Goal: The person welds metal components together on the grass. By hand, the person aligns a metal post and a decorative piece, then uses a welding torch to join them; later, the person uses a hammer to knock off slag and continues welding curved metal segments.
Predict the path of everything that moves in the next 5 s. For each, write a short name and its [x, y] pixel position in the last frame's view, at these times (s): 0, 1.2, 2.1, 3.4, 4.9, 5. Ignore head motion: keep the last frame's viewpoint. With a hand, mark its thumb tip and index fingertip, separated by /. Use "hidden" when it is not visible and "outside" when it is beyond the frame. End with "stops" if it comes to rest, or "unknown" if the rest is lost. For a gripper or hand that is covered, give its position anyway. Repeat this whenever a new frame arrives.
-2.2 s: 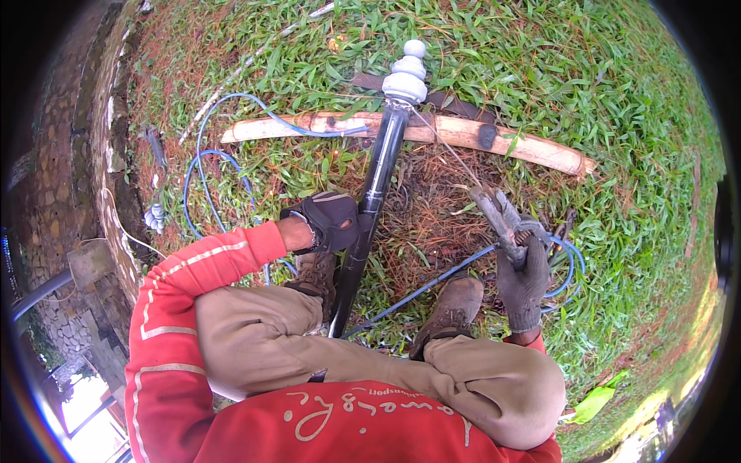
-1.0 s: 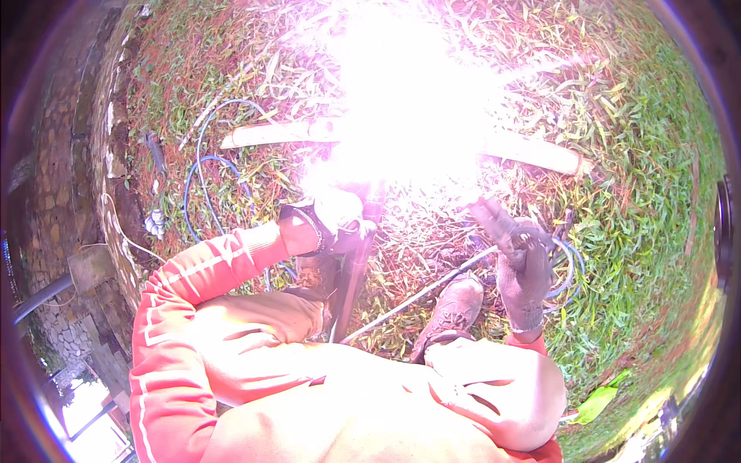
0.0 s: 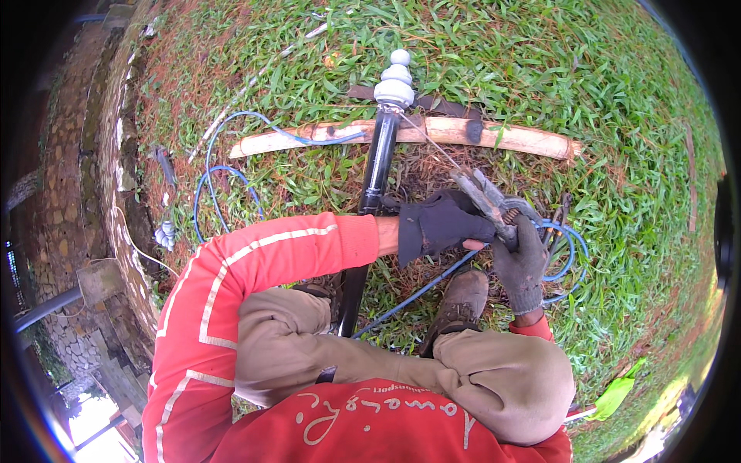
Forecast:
welding electrode holder: [491, 208] [494, 207] [489, 205] [585, 207] [570, 194] [573, 192]
left hand: [491, 231]/[496, 227] [496, 233]/[502, 229] [496, 224]/[495, 232] [400, 39]/[385, 24] [420, 74]/[405, 70] [416, 67]/[401, 69]
right hand: [499, 236]/[510, 224] [500, 237]/[512, 223] [492, 238]/[507, 224] [548, 222]/[557, 223] [534, 222]/[548, 224] [539, 220]/[553, 222]

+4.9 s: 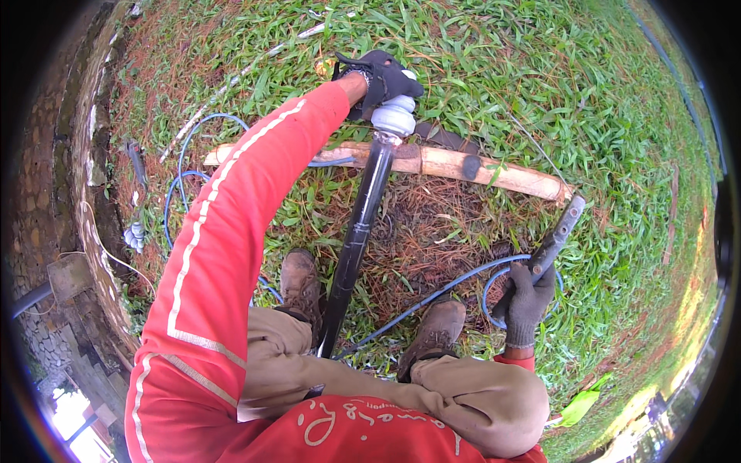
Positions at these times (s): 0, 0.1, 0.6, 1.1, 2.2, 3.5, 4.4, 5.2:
welding electrode holder: [556, 240] [560, 240] [615, 282] [664, 417] outside [250, 447] [272, 406] [275, 425]
left hand: [419, 98]/[402, 90] [416, 90]/[398, 88] [237, 134]/[231, 107] outside outside outside [367, 451]/[358, 452] [390, 456]/[389, 455]
right hand: [518, 263]/[531, 266] [523, 263]/[536, 265] [583, 362]/[602, 341] unknown

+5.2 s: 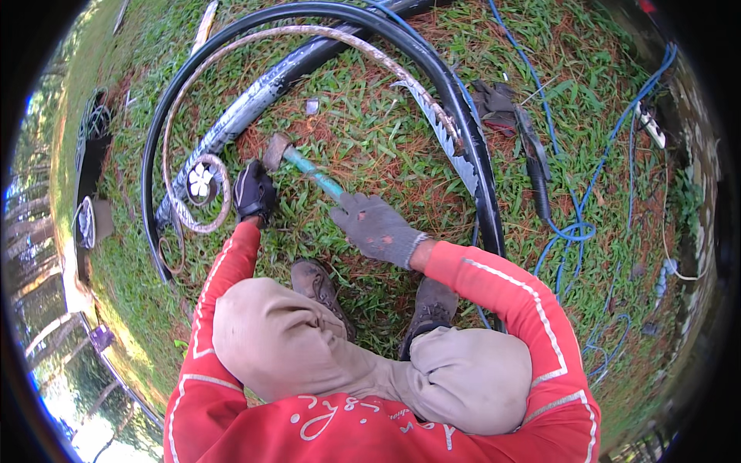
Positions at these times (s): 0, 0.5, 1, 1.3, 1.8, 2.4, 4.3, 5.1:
hammer with green handle: [303, 166] [308, 166] [425, 257] [430, 254] [454, 242] [449, 230] [529, 198] [482, 243]
small thin metal rod: hidden hidden hidden hidden [277, 163] hidden [494, 157] [494, 150]
left hand: [263, 173]/[263, 166] [265, 179]/[263, 175] [259, 190]/[257, 180] [262, 184]/[259, 173] [277, 171]/[277, 165] [487, 142]/[478, 123] [488, 169]/[483, 165] [490, 162]/[479, 164]
right hand: [351, 225]/[341, 213] [342, 206]/[348, 189] [418, 292]/[420, 269] [418, 270]/[428, 242] [442, 257]/[449, 251] [438, 240]/[440, 240] [522, 220]/[531, 197] [487, 269]/[501, 244]

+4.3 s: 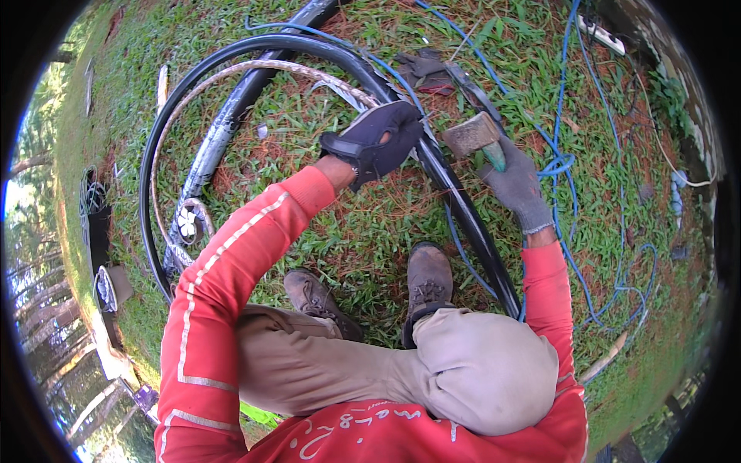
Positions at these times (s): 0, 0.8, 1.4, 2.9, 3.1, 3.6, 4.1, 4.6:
welding electrode holder: [475, 95] [475, 95] [475, 95] [480, 99] [534, 116] [538, 230] [531, 237] [537, 234]
hammer with green handle: [486, 146] [441, 204] [421, 198] [345, 232] stops
small thin metal rod: [424, 116] [421, 109] [424, 112] [370, 144] [381, 139] [420, 138] [432, 143] hidden
left hand: [420, 128]/[418, 128] [419, 121]/[414, 128] [421, 124]/[412, 126] [356, 150]/[356, 140] [361, 146]/[363, 137] [403, 138]/[405, 132] [413, 148]/[413, 143] [413, 144]/[415, 137]
right hand: [486, 170]/[490, 145] [453, 228]/[459, 198] [424, 232]/[434, 209] [491, 135]/[503, 120] [524, 166]/[536, 144] [527, 280]/[543, 265] [518, 286]/[533, 267] [528, 284]/[543, 264]

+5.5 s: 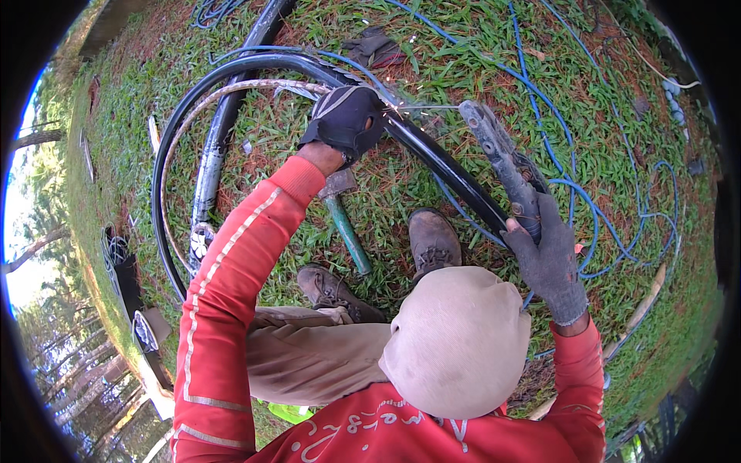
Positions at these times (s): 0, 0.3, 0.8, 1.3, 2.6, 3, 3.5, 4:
welding electrode holder: [505, 164] [496, 171] [513, 159] [524, 170] [497, 172] [509, 178] [514, 171] [502, 177]
left hand: [379, 111]/[379, 101] [376, 113]/[376, 106] [372, 113]/[372, 107] [369, 109]/[369, 106] [360, 106]/[357, 103] [344, 113]/[348, 98] [365, 107]/[362, 104] [371, 114]/[372, 109]
right hand: [512, 221]/[525, 198] [510, 226]/[523, 201] [517, 222]/[528, 194] [525, 223]/[528, 217] [508, 236]/[522, 208] [516, 241]/[529, 217] [514, 235]/[533, 216] [508, 240]/[525, 214]

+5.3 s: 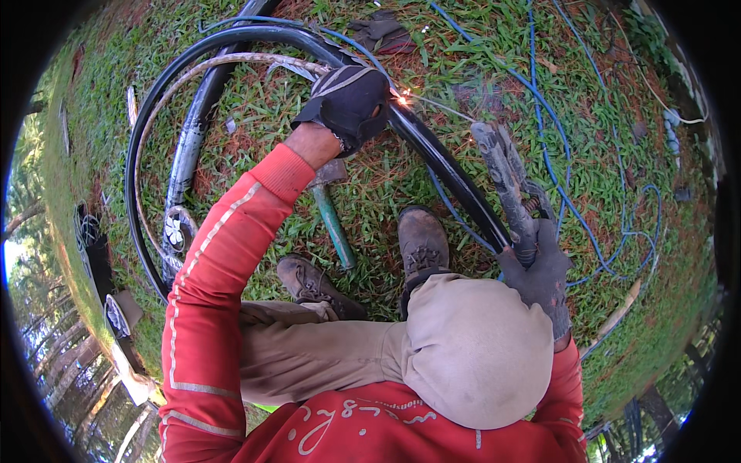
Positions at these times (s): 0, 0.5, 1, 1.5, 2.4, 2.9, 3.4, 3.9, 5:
welding electrode holder: [508, 185] [505, 188] [502, 186] [506, 183] [502, 185] [512, 182] [501, 184] [500, 182] [444, 82]
left hand: [382, 98]/[388, 90] [383, 98]/[382, 94] [384, 95]/[382, 90] [381, 96]/[383, 91] [379, 91]/[382, 86] [385, 92]/[388, 82] [383, 92]/[384, 85] [379, 91]/[382, 81] [268, 86]/[267, 83]
right hand: [508, 249]/[527, 227] [507, 252]/[522, 231] [506, 250]/[521, 226] [509, 246]/[525, 227] [505, 248]/[519, 225] [506, 246]/[524, 225] [504, 244]/[520, 226] [504, 246]/[519, 223] [449, 160]/[471, 133]

